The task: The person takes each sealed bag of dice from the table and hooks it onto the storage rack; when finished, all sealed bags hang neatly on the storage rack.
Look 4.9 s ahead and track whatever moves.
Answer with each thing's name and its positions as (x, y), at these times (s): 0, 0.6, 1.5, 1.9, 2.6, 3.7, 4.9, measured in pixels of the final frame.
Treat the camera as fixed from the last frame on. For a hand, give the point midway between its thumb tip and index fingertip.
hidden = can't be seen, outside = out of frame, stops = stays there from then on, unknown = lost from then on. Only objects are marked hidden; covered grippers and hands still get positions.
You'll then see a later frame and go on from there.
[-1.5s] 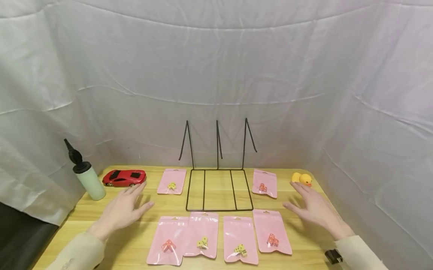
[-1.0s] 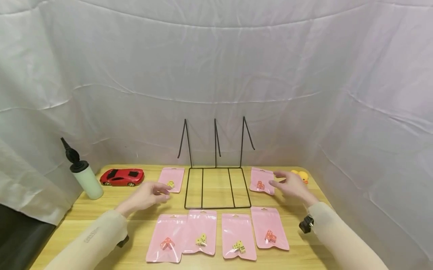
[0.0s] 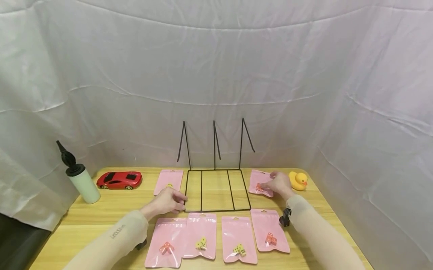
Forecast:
pink bag with red dice: (260, 183) (261, 181) (269, 177) (263, 179) (255, 177) (252, 169) (250, 157)
right hand: (267, 181) (269, 176) (277, 172) (275, 175) (268, 173) (265, 165) (263, 151)

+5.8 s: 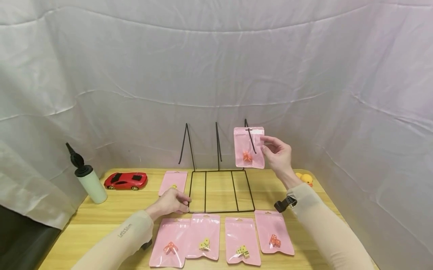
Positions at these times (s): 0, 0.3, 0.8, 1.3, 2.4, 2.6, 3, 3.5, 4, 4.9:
pink bag with red dice: (274, 232) (274, 232) (274, 232) (274, 232) (274, 232) (274, 234) (274, 236) (277, 234) (276, 229) (271, 215)
right hand: (263, 142) (261, 142) (263, 145) (272, 167) (274, 219) (274, 220) (276, 225) (280, 220) (280, 213) (280, 206)

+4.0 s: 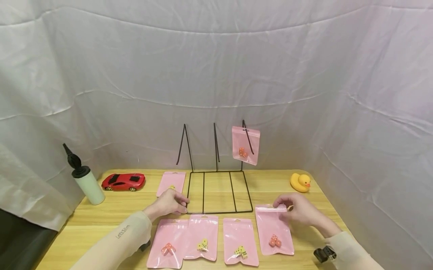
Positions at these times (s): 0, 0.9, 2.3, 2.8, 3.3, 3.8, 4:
pink bag with red dice: (274, 229) (269, 215) (254, 183) (252, 172) (251, 168) (249, 162) (249, 159)
right hand: (278, 213) (278, 206) (265, 171) (264, 160) (262, 156) (260, 150) (259, 147)

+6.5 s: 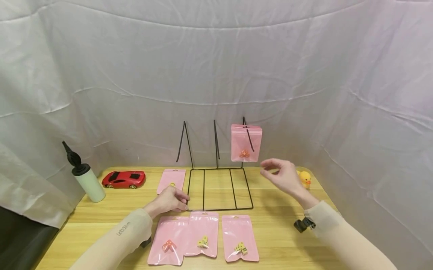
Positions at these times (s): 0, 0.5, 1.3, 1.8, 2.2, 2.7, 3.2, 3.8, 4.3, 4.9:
pink bag with yellow dice: (239, 238) (239, 238) (240, 238) (247, 240) (248, 239) (247, 234) (247, 224) (244, 207) (235, 194) (227, 187)

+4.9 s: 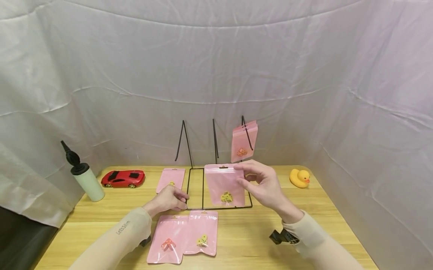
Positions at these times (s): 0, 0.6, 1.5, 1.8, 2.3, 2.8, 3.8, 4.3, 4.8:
pink bag with yellow dice: (225, 186) (221, 180) (218, 173) (218, 170) (218, 166) (217, 160) (216, 153) (213, 148) (213, 144)
right hand: (237, 174) (234, 169) (231, 162) (231, 159) (230, 154) (229, 150) (227, 143) (223, 140) (221, 140)

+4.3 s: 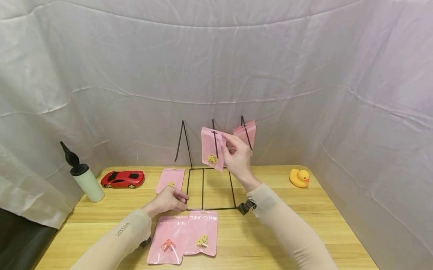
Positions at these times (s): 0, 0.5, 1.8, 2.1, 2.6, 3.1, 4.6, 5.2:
pink bag with yellow dice: (202, 233) (202, 233) (202, 233) (202, 233) (202, 234) (210, 242) (213, 232) (218, 220)
right hand: (223, 140) (221, 140) (212, 216) (210, 224) (211, 227) (216, 230) (220, 215) (223, 209)

